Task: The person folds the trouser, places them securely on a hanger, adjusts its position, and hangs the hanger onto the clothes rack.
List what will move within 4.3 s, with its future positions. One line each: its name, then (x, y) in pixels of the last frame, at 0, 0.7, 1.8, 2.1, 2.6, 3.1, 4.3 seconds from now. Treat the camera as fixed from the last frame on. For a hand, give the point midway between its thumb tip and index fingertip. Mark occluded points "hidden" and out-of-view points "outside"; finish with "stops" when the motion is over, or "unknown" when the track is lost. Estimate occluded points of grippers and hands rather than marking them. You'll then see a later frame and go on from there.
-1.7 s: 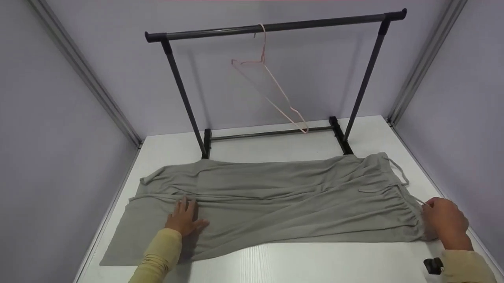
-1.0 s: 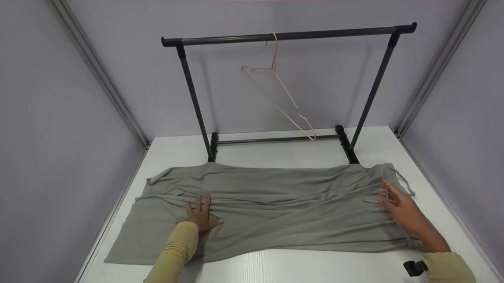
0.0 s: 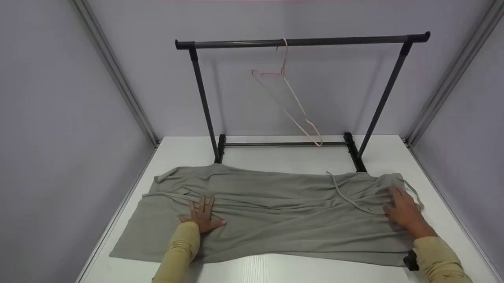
left hand: (218, 210) (218, 210) (190, 184) (185, 175) (183, 176) unknown

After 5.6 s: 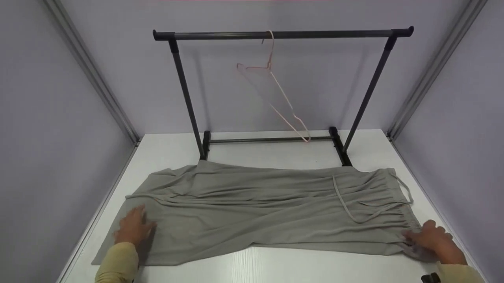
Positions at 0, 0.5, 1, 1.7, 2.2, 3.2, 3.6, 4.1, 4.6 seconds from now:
gray drawstring trousers: (269, 208) (272, 210) (274, 211) (279, 214) (277, 211) (273, 195) stops
left hand: (148, 216) (110, 248) (91, 234) (87, 224) (96, 211) (102, 168) (117, 154) (142, 151) (178, 192)

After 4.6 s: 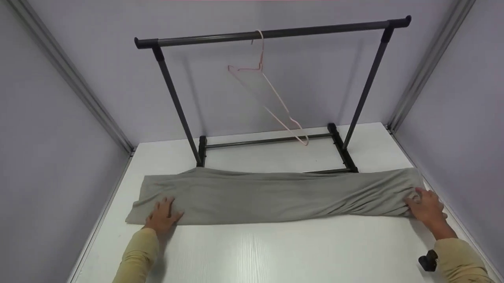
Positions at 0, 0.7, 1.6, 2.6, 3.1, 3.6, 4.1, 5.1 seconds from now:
gray drawstring trousers: (277, 197) (270, 202) (271, 211) stops
left hand: (176, 203) (165, 220) (162, 218) (212, 208) (214, 202) (204, 195) (204, 183) (178, 204)
right hand: (410, 192) (394, 189) (388, 188) (349, 188) (341, 187) (344, 180) (344, 176) (368, 181)

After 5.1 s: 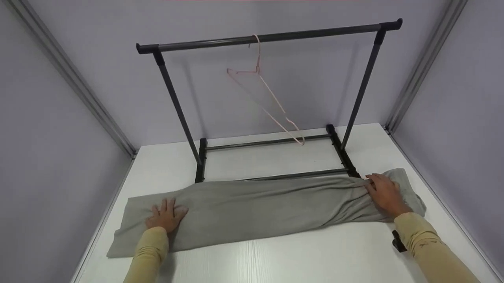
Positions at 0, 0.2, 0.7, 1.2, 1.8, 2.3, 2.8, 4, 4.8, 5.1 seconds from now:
left hand: (179, 205) (179, 207) (180, 207) (179, 207) (179, 208) (168, 210) (123, 229) (114, 236) (117, 227) (124, 214)
right hand: (365, 180) (370, 185) (368, 187) (366, 189) (366, 189) (367, 191) (367, 191) (347, 186) (294, 205) (283, 209)

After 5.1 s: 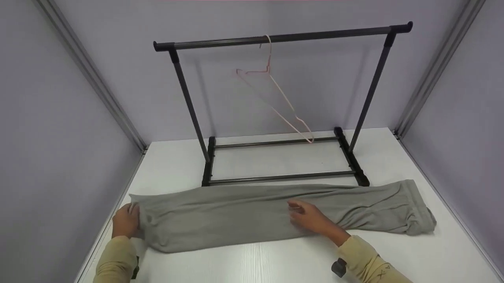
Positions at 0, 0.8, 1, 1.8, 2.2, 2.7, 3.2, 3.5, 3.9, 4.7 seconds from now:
gray drawstring trousers: (282, 213) (306, 210) (310, 210) (311, 210) (311, 210) (312, 210) (317, 209) (320, 210) (323, 207) (338, 206)
left hand: (134, 205) (210, 191) (232, 195) (261, 219) (251, 235) (245, 227) (234, 220) (240, 222) (250, 227) (267, 230)
right hand: (288, 208) (256, 205) (251, 203) (260, 203) (259, 210) (261, 207) (275, 193) (292, 186) (318, 180) (377, 173)

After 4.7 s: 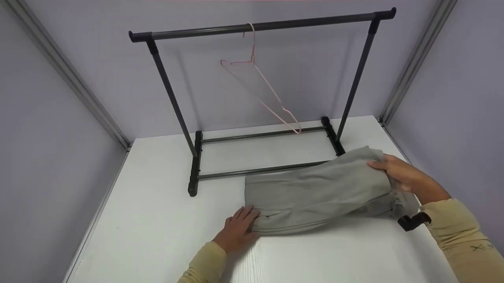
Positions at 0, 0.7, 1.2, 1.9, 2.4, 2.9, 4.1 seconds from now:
gray drawstring trousers: (327, 195) (339, 200) (342, 200) (341, 200) (338, 201) (335, 201) (274, 201)
left hand: (257, 222) (267, 223) (270, 230) (268, 229) (269, 211) (269, 194) (206, 191)
right hand: (364, 161) (400, 162) (403, 161) (409, 175) (408, 179) unknown

